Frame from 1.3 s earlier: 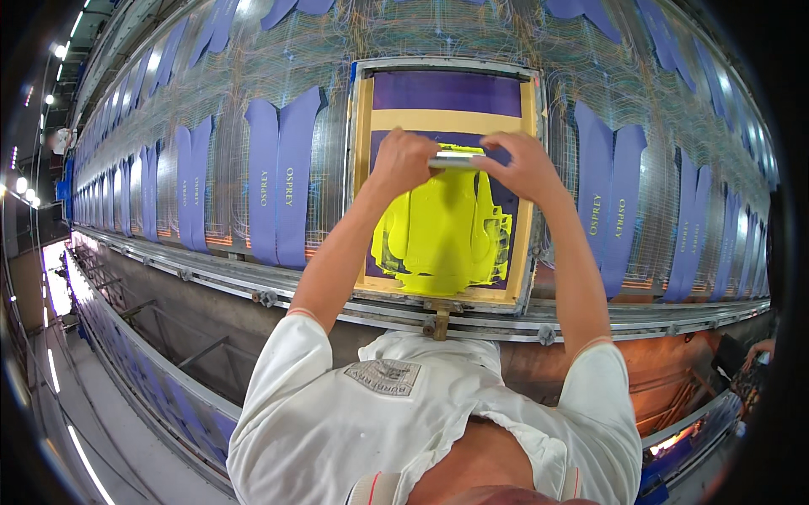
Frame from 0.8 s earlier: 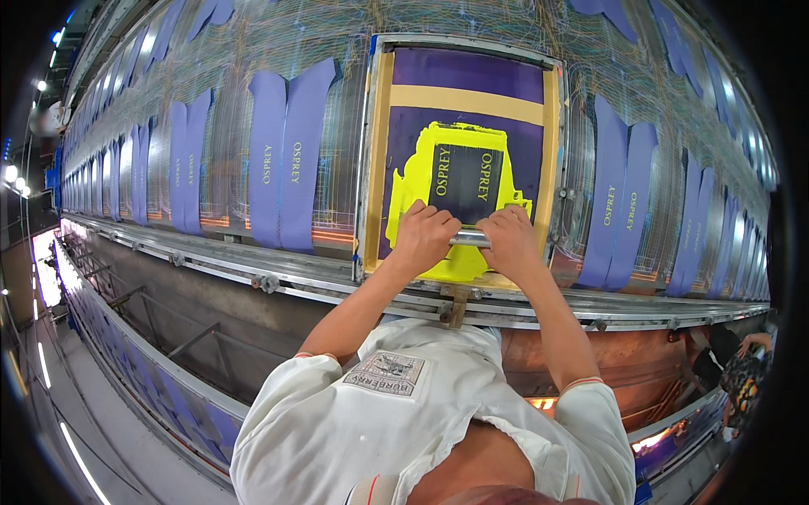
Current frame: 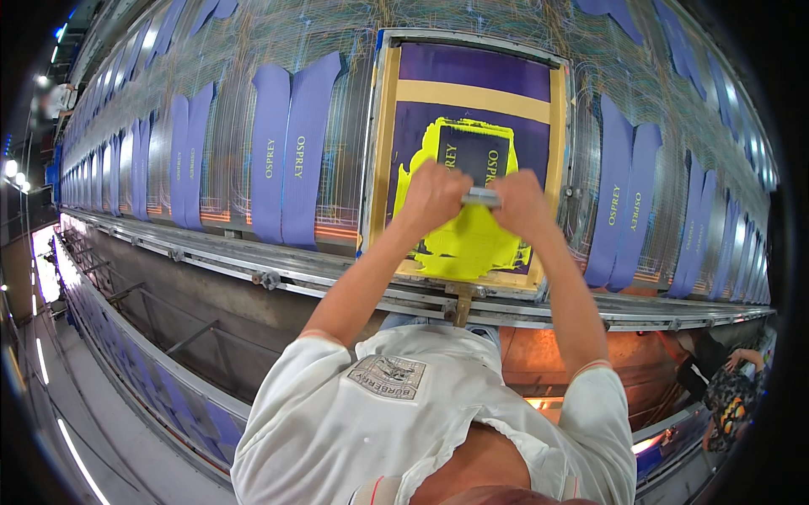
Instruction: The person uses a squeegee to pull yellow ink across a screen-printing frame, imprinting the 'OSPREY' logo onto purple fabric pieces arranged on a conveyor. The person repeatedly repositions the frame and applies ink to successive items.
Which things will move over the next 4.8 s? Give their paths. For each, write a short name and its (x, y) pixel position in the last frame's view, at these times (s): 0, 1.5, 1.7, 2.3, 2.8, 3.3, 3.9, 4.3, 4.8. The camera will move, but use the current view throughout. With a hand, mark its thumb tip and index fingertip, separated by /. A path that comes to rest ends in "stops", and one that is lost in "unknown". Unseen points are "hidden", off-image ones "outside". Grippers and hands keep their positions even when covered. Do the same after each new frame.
metal-handled squeegee: (478, 196) (295, 212) (298, 144) (297, 212) (308, 114) (298, 215) (227, 198) (194, 211) (196, 159)
screen-printing frame: (468, 160) (315, 152) (315, 150) (315, 150) (315, 150) (315, 150) (253, 147) (217, 158) (217, 155)
left hand: (458, 189)/(460, 189) (287, 216)/(281, 207) (290, 154)/(281, 147) (283, 206)/(283, 202) (299, 125)/(290, 118) (281, 217)/(283, 210) (219, 203)/(216, 194) (190, 219)/(185, 212) (191, 166)/(186, 160)
right hand: (491, 207)/(494, 193) (405, 145)/(417, 151) (341, 127)/(358, 119) (311, 211)/(308, 204) (322, 124)/(323, 115) (325, 193)/(342, 169) (303, 136)/(316, 142) (250, 145)/(262, 149) (204, 137)/(218, 126)

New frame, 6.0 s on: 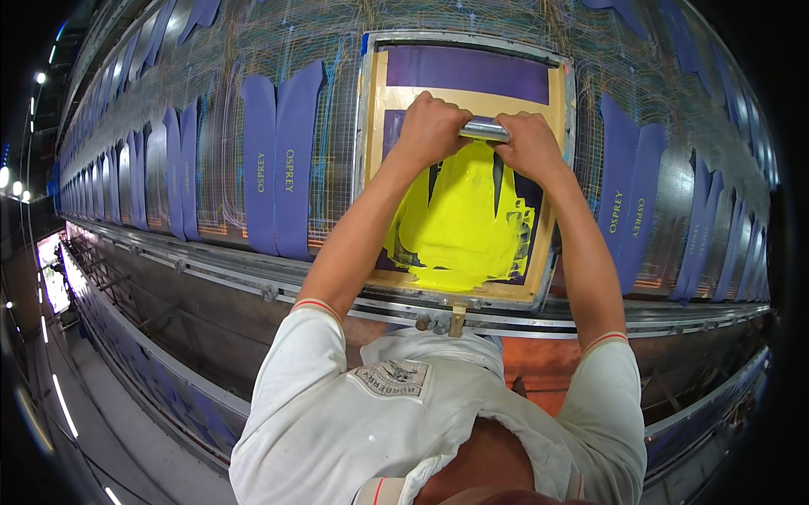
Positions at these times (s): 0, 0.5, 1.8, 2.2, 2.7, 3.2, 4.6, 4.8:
metal-handled squeegee: (480, 129) (469, 244) (291, 212) (293, 128) (291, 187) (298, 135) (195, 228) (196, 223)
screen-printing frame: (464, 168) (464, 168) (304, 162) (297, 159) (297, 159) (297, 159) (193, 171) (198, 171)
left hand: (464, 141)/(460, 129) (445, 248)/(451, 236) (283, 217)/(277, 211) (287, 137)/(280, 130) (282, 192)/(278, 186) (292, 147)/(284, 140) (191, 230)/(187, 227) (193, 227)/(188, 222)
right hand: (498, 144)/(500, 133) (561, 193)/(578, 183) (394, 153)/(411, 156) (303, 137)/(306, 126) (307, 196)/(304, 186) (309, 145)/(310, 134) (239, 156)/(250, 161) (244, 156)/(254, 161)

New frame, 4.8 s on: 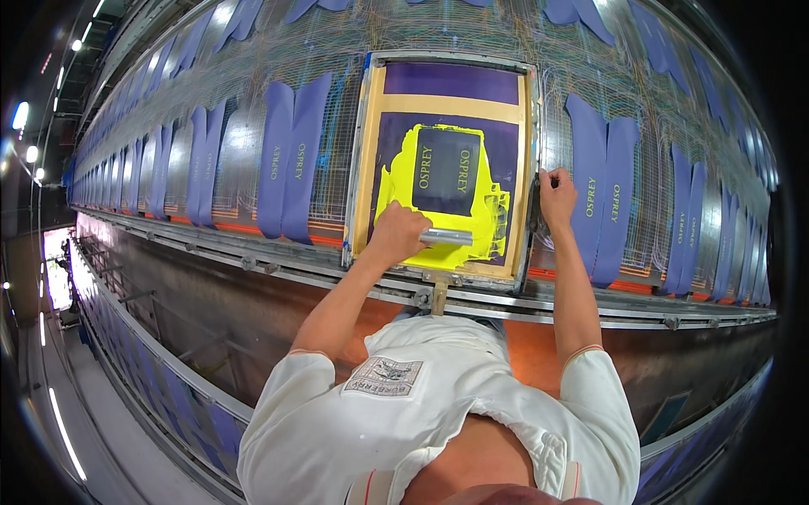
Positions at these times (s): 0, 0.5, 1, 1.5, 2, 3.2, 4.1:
metal-handled squeegee: (439, 236) (453, 133) (455, 176) (455, 159) (450, 226) (297, 182) (306, 147)
screen-printing frame: (445, 167) (446, 162) (446, 162) (446, 162) (446, 168) (302, 156) (302, 156)
left hand: (427, 241)/(424, 233) (444, 138)/(439, 133) (439, 177)/(437, 172) (441, 163)/(438, 159) (427, 226)/(435, 216) (289, 185)/(283, 183) (296, 151)/(292, 148)
right hand: (543, 170)/(549, 179) (467, 142)/(471, 132) (473, 183)/(475, 174) (470, 171)/(472, 161) (553, 169)/(559, 174) (378, 144)/(394, 143) (319, 152)/(318, 145)

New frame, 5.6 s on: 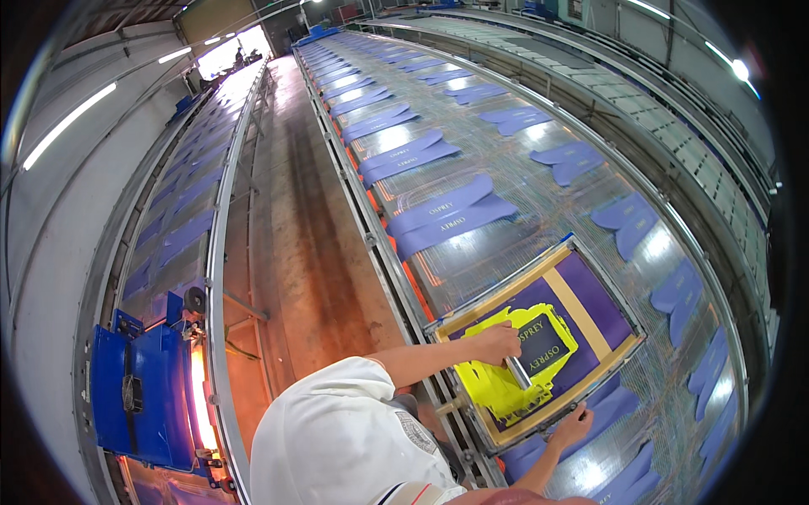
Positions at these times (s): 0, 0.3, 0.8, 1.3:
metal-handled squeegee: (514, 366) (494, 343) (494, 333) (533, 312)
screen-printing frame: (533, 346) (518, 320) stops
left hand: (501, 367)/(507, 360) (482, 340)/(488, 335) (485, 327)/(489, 322) (524, 305)/(527, 302)
right hand: (585, 404)/(578, 414) (567, 385)/(561, 394) (557, 383)/(555, 393) (535, 323)/(541, 321)

